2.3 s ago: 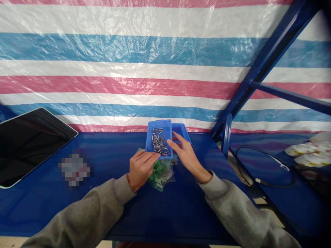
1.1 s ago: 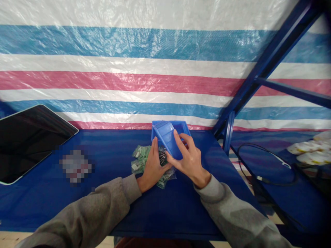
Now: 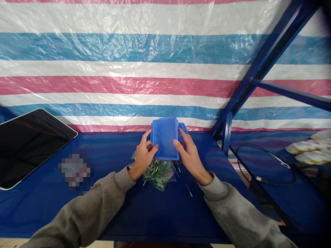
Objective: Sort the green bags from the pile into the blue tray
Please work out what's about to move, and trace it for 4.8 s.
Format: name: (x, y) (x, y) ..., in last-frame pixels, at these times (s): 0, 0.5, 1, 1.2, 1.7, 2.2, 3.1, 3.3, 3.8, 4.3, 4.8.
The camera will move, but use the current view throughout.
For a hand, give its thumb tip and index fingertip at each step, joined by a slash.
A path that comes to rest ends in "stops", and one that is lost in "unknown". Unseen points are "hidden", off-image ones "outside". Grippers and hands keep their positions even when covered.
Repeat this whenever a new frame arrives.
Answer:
blue plastic tray: (165, 138) (136, 133) (141, 134) stops
bunch of small metal pins: (163, 166) (163, 166) (163, 166) (163, 166) (166, 158) (160, 162) (162, 160) (162, 159) (162, 160) (161, 162) (162, 160)
left hand: (159, 145)/(152, 131) (129, 135)/(130, 126) (135, 133)/(134, 126) (141, 140)/(142, 131) (159, 184)/(165, 164) (150, 189)/(152, 157) (154, 173)/(157, 156) (152, 167)/(155, 153) (149, 163)/(156, 154) (156, 177)/(157, 154) unknown
right hand: (177, 142)/(180, 129) (182, 138)/(182, 132) (179, 139)/(180, 131) (182, 148)/(181, 140) (174, 178)/(176, 155) (169, 183)/(171, 157) (170, 175)/(169, 154) (174, 176)/(166, 156) (176, 174)/(168, 157) (171, 179)/(167, 158) (169, 184)/(166, 159)

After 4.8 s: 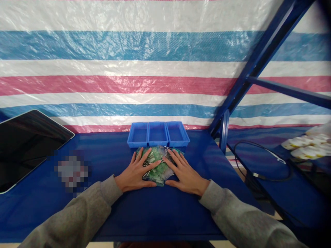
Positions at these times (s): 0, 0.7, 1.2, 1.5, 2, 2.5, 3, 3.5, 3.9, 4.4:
bunch of small metal pins: (159, 159) (162, 160) (165, 155) (167, 158) (167, 156) hidden hidden hidden hidden hidden
right hand: (167, 183)/(164, 158) (169, 179)/(165, 158) (167, 179)/(165, 155) (174, 179)/(170, 155) (166, 176)/(164, 153) (165, 174)/(163, 153) (165, 180)/(164, 154) unknown

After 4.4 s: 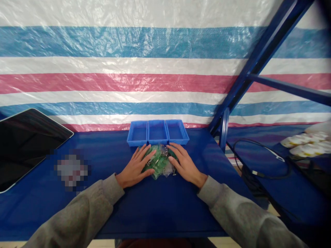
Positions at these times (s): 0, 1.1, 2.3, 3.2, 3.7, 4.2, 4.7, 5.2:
left hand: (154, 171)/(156, 152) (151, 150)/(155, 148) (152, 149)/(154, 145) (151, 153)/(154, 146) (153, 153)/(154, 152) stops
right hand: (171, 159)/(168, 147) (163, 154)/(158, 154) (162, 145)/(161, 147) (163, 153)/(161, 152) stops

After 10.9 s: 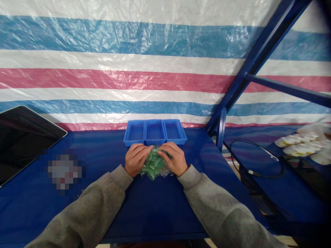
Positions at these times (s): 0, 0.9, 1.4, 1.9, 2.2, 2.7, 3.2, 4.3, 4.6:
small green bag: (156, 149) (155, 150) (155, 149) (155, 148) (156, 145) (156, 143) (155, 139) (153, 137) (153, 137)
right hand: (161, 153)/(158, 151) (158, 157)/(155, 153) (163, 152)/(160, 151) (161, 152)/(159, 151) (158, 154)/(160, 155) (161, 148)/(161, 150) (163, 145)/(162, 143) (159, 152)/(159, 148) (159, 151)/(159, 149)

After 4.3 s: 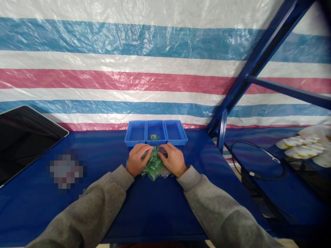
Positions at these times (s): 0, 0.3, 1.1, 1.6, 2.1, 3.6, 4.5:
clear plastic bag: (165, 172) (165, 172) (158, 154) (158, 152) (155, 151) stops
right hand: (160, 153)/(159, 148) (160, 151)/(159, 150) (166, 149)/(163, 149) (166, 150)/(164, 150) (159, 154)/(157, 152) stops

